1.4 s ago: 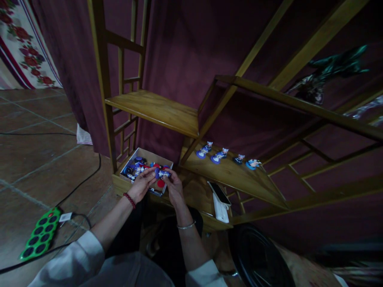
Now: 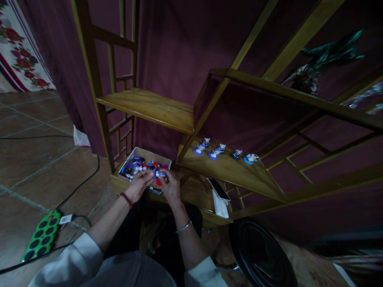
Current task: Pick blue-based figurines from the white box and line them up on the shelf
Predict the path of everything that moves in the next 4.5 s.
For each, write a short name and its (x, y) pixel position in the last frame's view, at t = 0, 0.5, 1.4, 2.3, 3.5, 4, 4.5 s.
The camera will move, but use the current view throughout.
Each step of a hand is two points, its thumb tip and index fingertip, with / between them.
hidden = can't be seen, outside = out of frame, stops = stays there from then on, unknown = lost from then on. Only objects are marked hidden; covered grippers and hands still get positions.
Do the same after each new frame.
left hand: (155, 173)/(153, 172) (154, 173)/(152, 174) (152, 173)/(151, 174) (152, 180)/(152, 180) (152, 175)/(153, 175) (152, 169)/(154, 171) (147, 163)/(149, 165)

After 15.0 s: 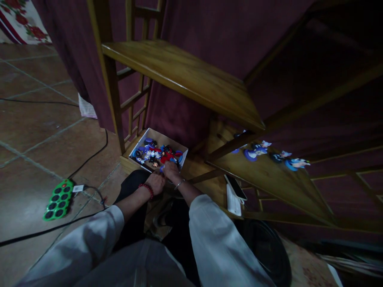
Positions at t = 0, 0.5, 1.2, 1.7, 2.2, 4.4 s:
blue-and-white figurine with a purple-blue base: (163, 167) (163, 168) (164, 168) (164, 168) (166, 168) (171, 165)
left hand: (164, 183)/(165, 180) (164, 182)/(166, 179) (163, 182)/(165, 179) (164, 182)/(165, 180) (164, 182)/(166, 177) (169, 162)/(168, 161)

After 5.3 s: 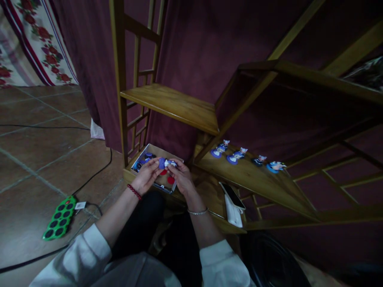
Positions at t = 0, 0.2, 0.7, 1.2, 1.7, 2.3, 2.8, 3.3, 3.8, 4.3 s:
left hand: (160, 162)/(162, 159) (158, 161)/(158, 159) (162, 162)/(163, 160) (165, 161)/(164, 161) (163, 160)/(163, 162) (165, 160)/(163, 163) (167, 163)/(165, 164) (167, 162)/(167, 161) (166, 163)/(166, 163) (167, 163)/(166, 166)

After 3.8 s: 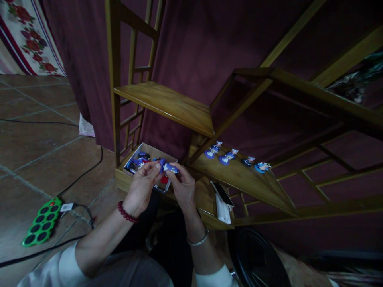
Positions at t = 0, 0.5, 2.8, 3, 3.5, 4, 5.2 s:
blue-and-white figurine with a purple-blue base: (168, 167) (166, 167) (158, 177) (157, 177) (156, 177) stops
left hand: (161, 164)/(161, 163) (162, 164)/(161, 166) (156, 177)/(155, 178) (151, 178)/(153, 179) (147, 182)/(153, 181) (147, 182)/(153, 182) unknown
right hand: (169, 170)/(168, 164) (167, 171)/(166, 165) (158, 178)/(157, 177) (158, 178)/(157, 177) (157, 177)/(155, 176) stops

